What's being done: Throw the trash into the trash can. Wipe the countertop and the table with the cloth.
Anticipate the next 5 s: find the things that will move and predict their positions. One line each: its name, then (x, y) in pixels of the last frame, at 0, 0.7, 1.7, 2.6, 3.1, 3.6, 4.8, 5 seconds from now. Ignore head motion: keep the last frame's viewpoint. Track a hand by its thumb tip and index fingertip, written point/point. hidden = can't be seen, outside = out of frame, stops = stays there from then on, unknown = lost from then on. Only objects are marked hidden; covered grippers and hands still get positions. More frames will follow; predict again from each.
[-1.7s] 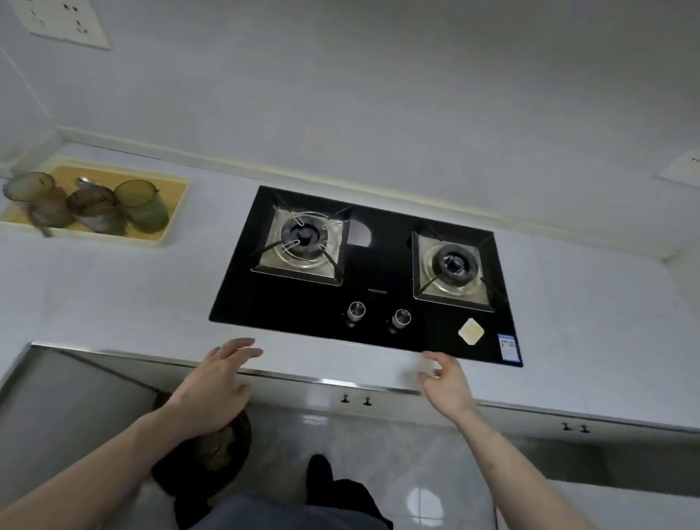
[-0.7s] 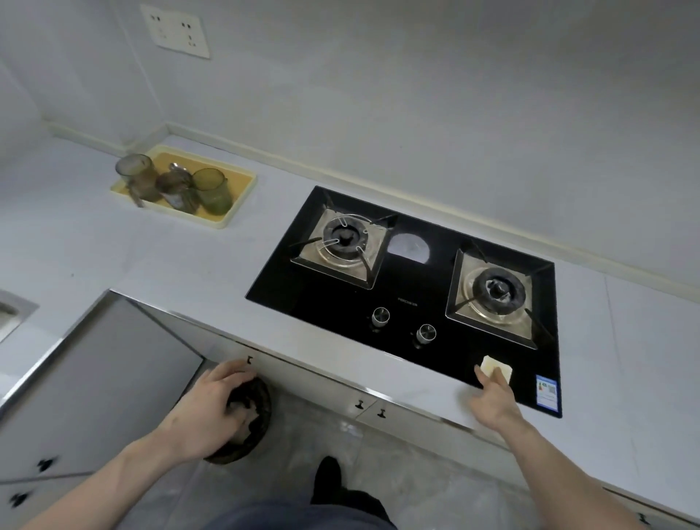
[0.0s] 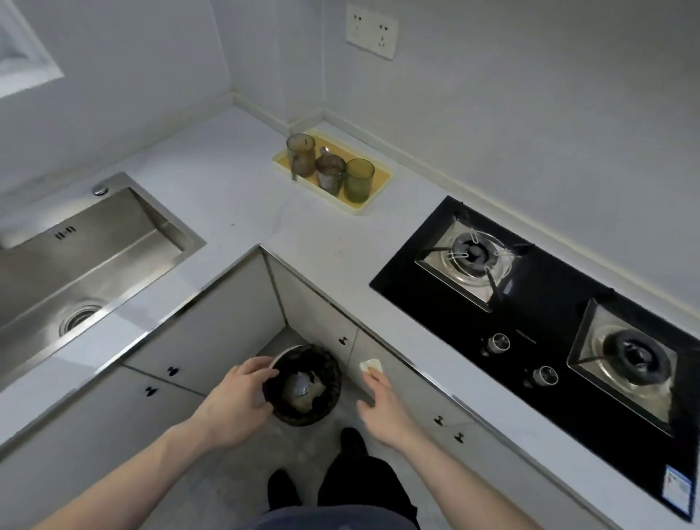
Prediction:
left hand: (265, 406)/(277, 372) (250, 391)/(240, 361) outside outside outside outside outside outside
right hand: (360, 398)/(364, 367) (309, 376)/(303, 358) outside outside outside outside outside outside

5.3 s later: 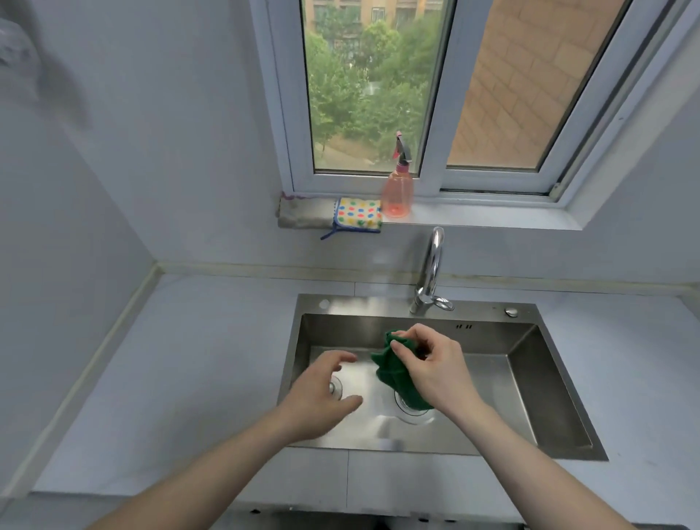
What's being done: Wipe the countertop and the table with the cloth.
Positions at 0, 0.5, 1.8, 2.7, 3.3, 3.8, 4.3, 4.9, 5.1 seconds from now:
green cloth: (398, 372) (369, 384) (276, 384) (288, 469) (279, 456) (304, 464) (392, 471) (454, 486) (547, 522)
left hand: (360, 398)/(357, 362) (345, 365)/(347, 364) (217, 363)/(215, 360) (252, 521)/(252, 520) (248, 475)/(247, 440) (233, 471)/(241, 441) (319, 485)/(325, 460) outside outside
right hand: (394, 344)/(399, 349) (373, 345)/(381, 350) (280, 364)/(281, 365) (316, 518)/(308, 524) (287, 480)/(289, 435) (313, 474)/(318, 462) (407, 489)/(427, 436) (489, 509)/(485, 485) outside

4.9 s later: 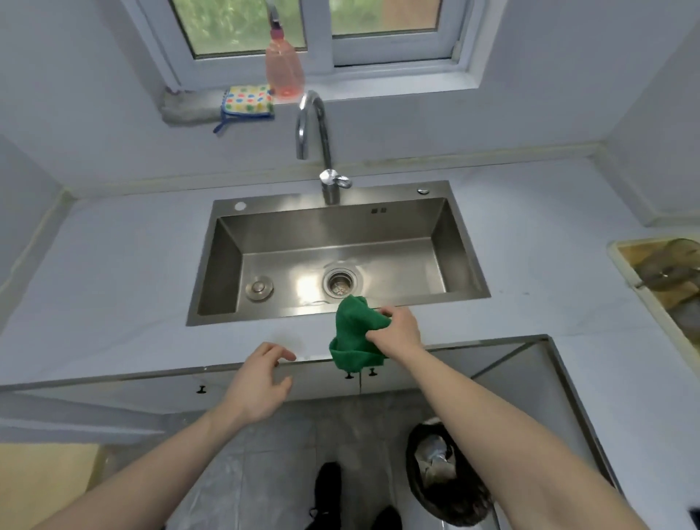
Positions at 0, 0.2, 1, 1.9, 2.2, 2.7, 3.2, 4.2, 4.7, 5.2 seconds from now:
green cloth: (357, 334) (431, 345) (493, 506) (469, 516) (394, 481) (209, 400) (189, 300) (171, 317) (67, 403) (64, 335)
trash can with black liner: (446, 472) (446, 472) (462, 461) (387, 499) outside outside (54, 456) (12, 449) outside outside
left hand: (288, 380)/(295, 362) (351, 394)/(359, 378) (419, 468)/(413, 465) (333, 508)/(329, 504) outside outside/(56, 521) (50, 484)/(55, 472) (23, 462)/(42, 446) (9, 460)/(35, 439) outside/(21, 435)
right hand: (371, 337)/(370, 322) (441, 362)/(446, 346) (496, 508)/(500, 498) (474, 517)/(474, 500) (397, 480)/(398, 460) (212, 387)/(213, 376) (183, 307)/(194, 287) (174, 330)/(174, 301) (83, 420)/(57, 405) (93, 325)/(74, 302)

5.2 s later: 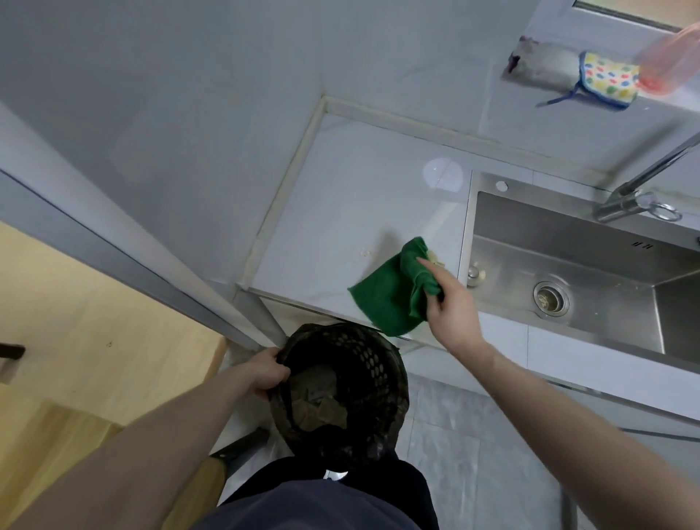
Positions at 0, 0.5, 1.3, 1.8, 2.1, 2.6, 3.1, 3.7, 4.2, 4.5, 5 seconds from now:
green cloth: (398, 288) (394, 226) (341, 327) (367, 242) (348, 233) (309, 248) (323, 320) (382, 255) (374, 253) (377, 260) (389, 262)
trash can with black liner: (339, 394) (333, 393) (326, 393) (322, 390) (311, 387) (307, 386) (306, 388) (311, 387) stops
left hand: (288, 374)/(286, 352) (279, 373)/(280, 349) (272, 368)/(273, 347) (266, 363)/(269, 348) (258, 362)/(259, 344) (251, 364)/(250, 348) (255, 369)/(253, 353) (259, 367)/(262, 350) stops
right hand: (433, 291)/(421, 260) (403, 240)/(391, 219) (364, 342)/(327, 330) (396, 251)/(374, 223) (351, 238)/(343, 221) (310, 274)/(290, 258) (349, 335)/(312, 317) (380, 281)/(385, 242) (358, 251)/(376, 232) (386, 259)/(377, 255) (417, 264)/(414, 232)

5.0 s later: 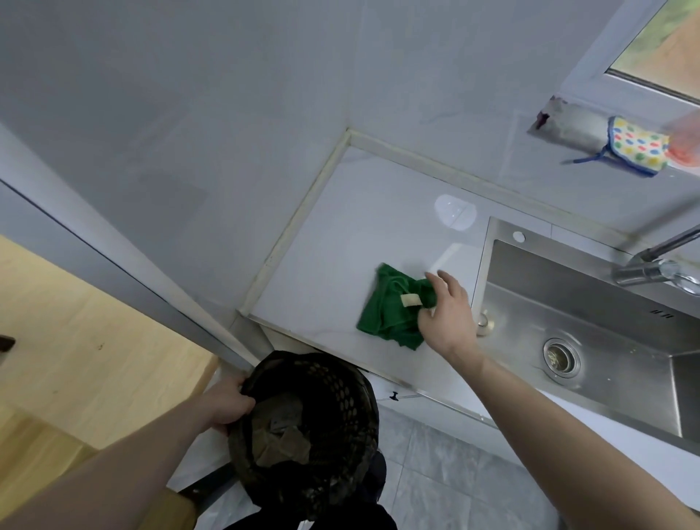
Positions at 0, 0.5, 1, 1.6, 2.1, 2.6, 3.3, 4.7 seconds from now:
green cloth: (398, 306) (389, 296) (394, 313) (409, 305) (418, 293) (347, 256) (412, 377) (596, 529)
trash can with black liner: (304, 433) (306, 435) (308, 436) (310, 435) (312, 436) (313, 425) (343, 449) outside
left hand: (252, 405)/(253, 384) (255, 408)/(257, 387) (256, 411)/(257, 389) (255, 409)/(259, 387) (259, 410)/(257, 386) (258, 409)/(259, 391) (293, 437)/(286, 411) outside/(439, 515)
right hand: (427, 312)/(428, 277) (378, 315)/(359, 277) (399, 292)/(386, 293) (422, 311)/(423, 289) (393, 308)/(416, 279) (320, 277)/(343, 242) (426, 400)/(422, 353) outside/(620, 499)

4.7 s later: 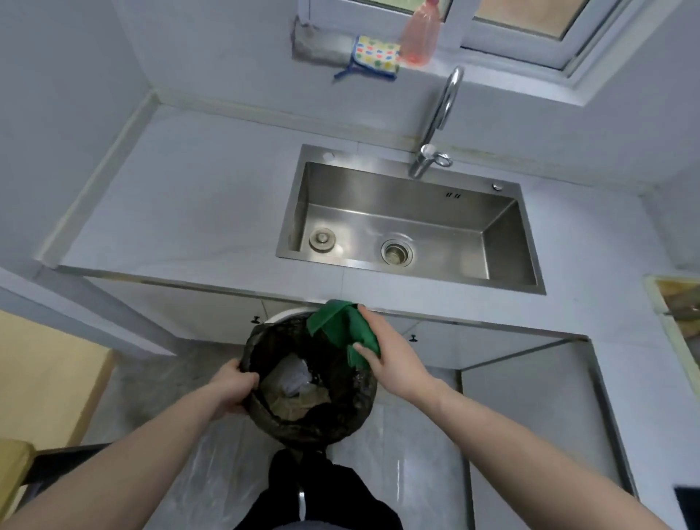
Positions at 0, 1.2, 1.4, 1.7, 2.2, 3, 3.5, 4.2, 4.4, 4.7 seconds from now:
green cloth: (343, 330) (616, 291) (601, 286) (584, 285) (533, 359) (643, 297) (600, 333) outside outside (679, 406)
trash can with black liner: (308, 378) (518, 409) (528, 403) (531, 393) (548, 396) (559, 398) (559, 397) (553, 400) stops
left hand: (252, 386)/(255, 373) (474, 408)/(469, 394) (485, 397)/(478, 384) (489, 388)/(484, 375) (507, 389)/(494, 374) (518, 385)/(508, 370) (521, 383)/(506, 369) (514, 389)/(508, 376) stops
right hand: (355, 343)/(360, 305) (625, 301)/(629, 281) (596, 297)/(606, 279) (576, 300)/(578, 275) (548, 367)/(533, 342) (645, 310)/(646, 295) (610, 356)/(597, 336) outside outside (678, 435)/(675, 413)

